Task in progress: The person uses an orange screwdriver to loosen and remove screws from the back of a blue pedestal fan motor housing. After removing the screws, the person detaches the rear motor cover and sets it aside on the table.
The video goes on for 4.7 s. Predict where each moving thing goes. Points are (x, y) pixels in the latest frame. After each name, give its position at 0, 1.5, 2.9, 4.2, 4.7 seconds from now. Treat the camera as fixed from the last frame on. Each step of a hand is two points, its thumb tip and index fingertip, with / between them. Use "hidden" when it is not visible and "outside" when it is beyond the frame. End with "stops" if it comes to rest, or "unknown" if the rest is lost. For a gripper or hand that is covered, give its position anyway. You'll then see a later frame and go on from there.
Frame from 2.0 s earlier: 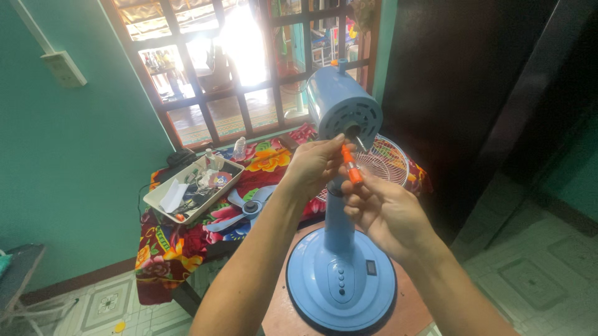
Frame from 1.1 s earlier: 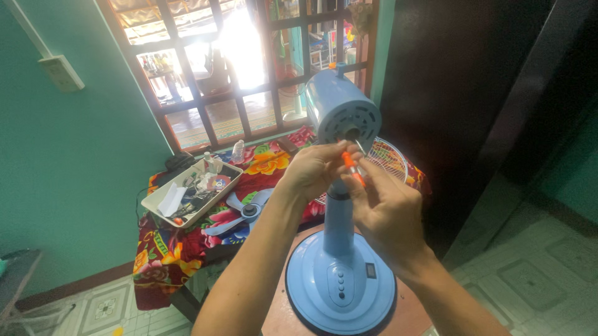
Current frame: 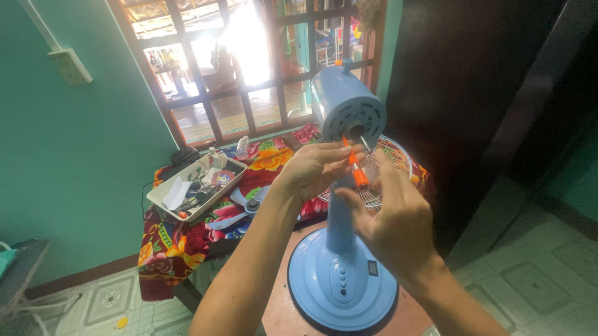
left hand: (345, 148)/(354, 147) (342, 148)/(355, 147) (340, 142)/(352, 145) (346, 132)/(346, 147) (345, 135)/(351, 143)
right hand: (338, 193)/(375, 153) (367, 170)/(346, 178) (360, 165)/(343, 170) (359, 159)/(338, 164) (371, 162)/(347, 169)

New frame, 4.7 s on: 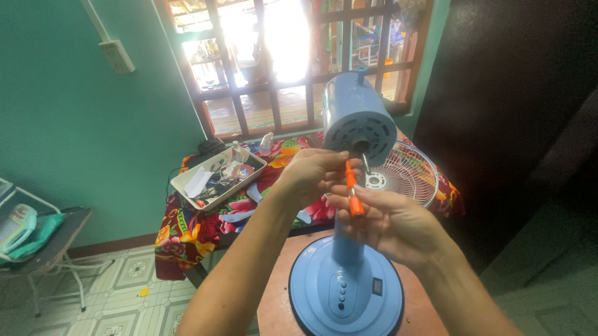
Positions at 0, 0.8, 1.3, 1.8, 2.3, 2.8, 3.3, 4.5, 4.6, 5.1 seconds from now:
orange screwdriver: (352, 188) (351, 183) (348, 188) (353, 189) (356, 187) (330, 209) (298, 253) (306, 325) (308, 323) (329, 245)
left hand: (343, 152)/(352, 159) (345, 151)/(353, 162) (345, 152)/(351, 163) (344, 152)/(349, 161) (343, 146)/(346, 154) (314, 164)/(322, 170) (275, 246)/(272, 244) outside outside (308, 268)/(300, 239)
right hand: (362, 187)/(338, 190) (361, 183)/(344, 183) (359, 187)/(339, 186) (367, 187)/(340, 189) (356, 185)/(337, 192) (330, 209)/(319, 210) (293, 263)/(292, 260) outside/(307, 327) outside/(311, 330) (331, 260)/(332, 245)

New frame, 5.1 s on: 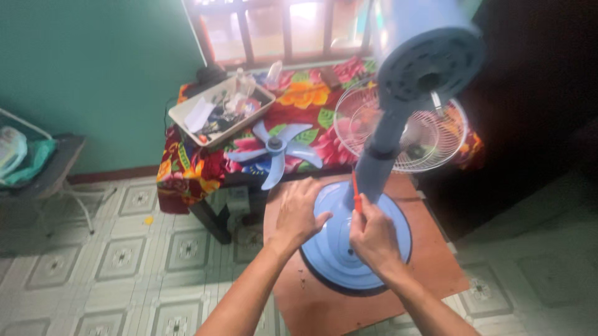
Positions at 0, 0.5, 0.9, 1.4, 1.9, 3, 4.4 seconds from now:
orange screwdriver: (356, 195) (462, 168) (535, 155) (542, 89) (492, 95) (452, 84) (479, 87)
left hand: (330, 217)/(322, 187) (400, 186)/(389, 130) (455, 116)/(422, 21) (470, 120)/outside (438, 115)/(478, 14) (442, 90)/(463, 19) (452, 80)/(459, 69)
right hand: (357, 212)/(359, 195) (462, 197)/(475, 164) (538, 195)/(562, 156) (545, 121)/(563, 91) (494, 120)/(503, 97) (437, 121)/(457, 87) (450, 130)/(497, 75)

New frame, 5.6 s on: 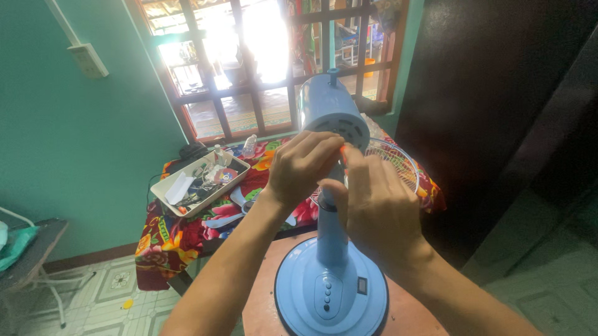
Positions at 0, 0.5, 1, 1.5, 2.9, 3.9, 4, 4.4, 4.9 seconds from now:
orange screwdriver: (343, 153) (347, 166) (350, 159) (346, 160) (347, 154) (356, 169) (342, 168) (303, 204) (298, 257)
left hand: (336, 149)/(339, 139) (337, 150)/(338, 143) (341, 152)/(343, 142) (335, 153)/(337, 143) (333, 144)/(331, 137) (328, 145)/(322, 143) (319, 145)/(314, 141) (228, 183)/(231, 179) (242, 284)/(241, 280)
right hand: (329, 177)/(348, 149) (333, 182)/(354, 152) (331, 178)/(356, 151) (328, 185)/(355, 145) (345, 178)/(354, 159) (357, 186)/(358, 160) (346, 188)/(350, 165) (323, 217)/(318, 196) (305, 264)/(306, 266)

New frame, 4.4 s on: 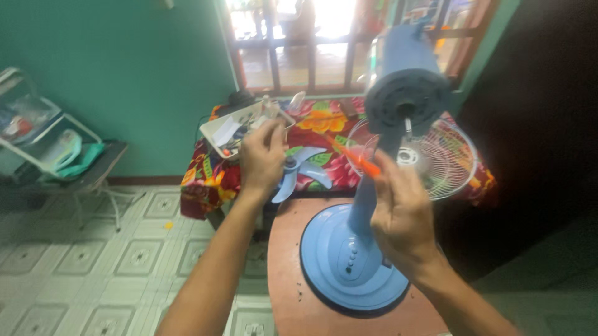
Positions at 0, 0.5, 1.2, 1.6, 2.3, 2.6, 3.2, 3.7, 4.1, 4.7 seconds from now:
orange screwdriver: (360, 161) (332, 219) (321, 270) (326, 265) (426, 213) (471, 115) (466, 103) (469, 99) (471, 91) (470, 80)
left hand: (282, 130)/(285, 126) (274, 231)/(273, 227) (291, 288)/(288, 286) (292, 289)/(288, 281) (375, 187)/(340, 126) (406, 106)/(428, 51) (402, 137)/(393, 57) (403, 113)/(385, 74) (402, 113)/(386, 75) (398, 107)/(386, 74)
right hand: (379, 178)/(377, 156) (338, 226)/(338, 229) (323, 284)/(325, 277) (329, 278)/(331, 272) (408, 203)/(413, 199) (453, 110)/(463, 78) (441, 103)/(454, 81) (420, 113)/(453, 86) (420, 110)/(452, 89) (415, 109)/(444, 93)

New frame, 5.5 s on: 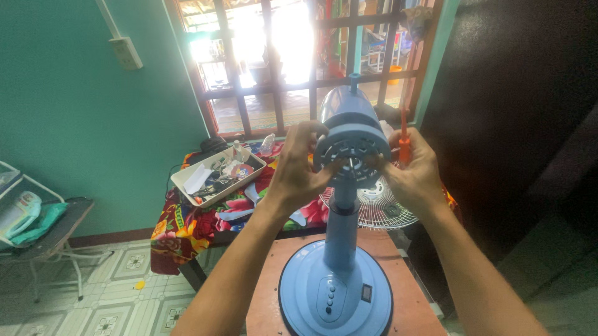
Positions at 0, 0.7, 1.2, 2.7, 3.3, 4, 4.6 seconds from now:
orange screwdriver: (404, 140) (353, 204) (273, 282) (324, 245) (424, 159) (433, 127) (407, 115)
round blue vented motor cover: (352, 157) (290, 216) (253, 310) outside hidden hidden hidden
blue pedestal fan body: (342, 222) (342, 222) (342, 222) (342, 222) (342, 222) (361, 232) (357, 229)
left hand: (344, 162)/(325, 132) (293, 215)/(265, 186) (251, 305)/(238, 292) (295, 246)/(258, 205) (380, 190)/(323, 137) (391, 179)/(349, 150) (381, 181)/(362, 170)
right hand: (367, 156)/(381, 149) (314, 215)/(336, 194) (267, 300)/(277, 290) (320, 249)/(324, 239) (411, 167)/(409, 160) (417, 123)/(407, 121) (394, 110)/(386, 102)

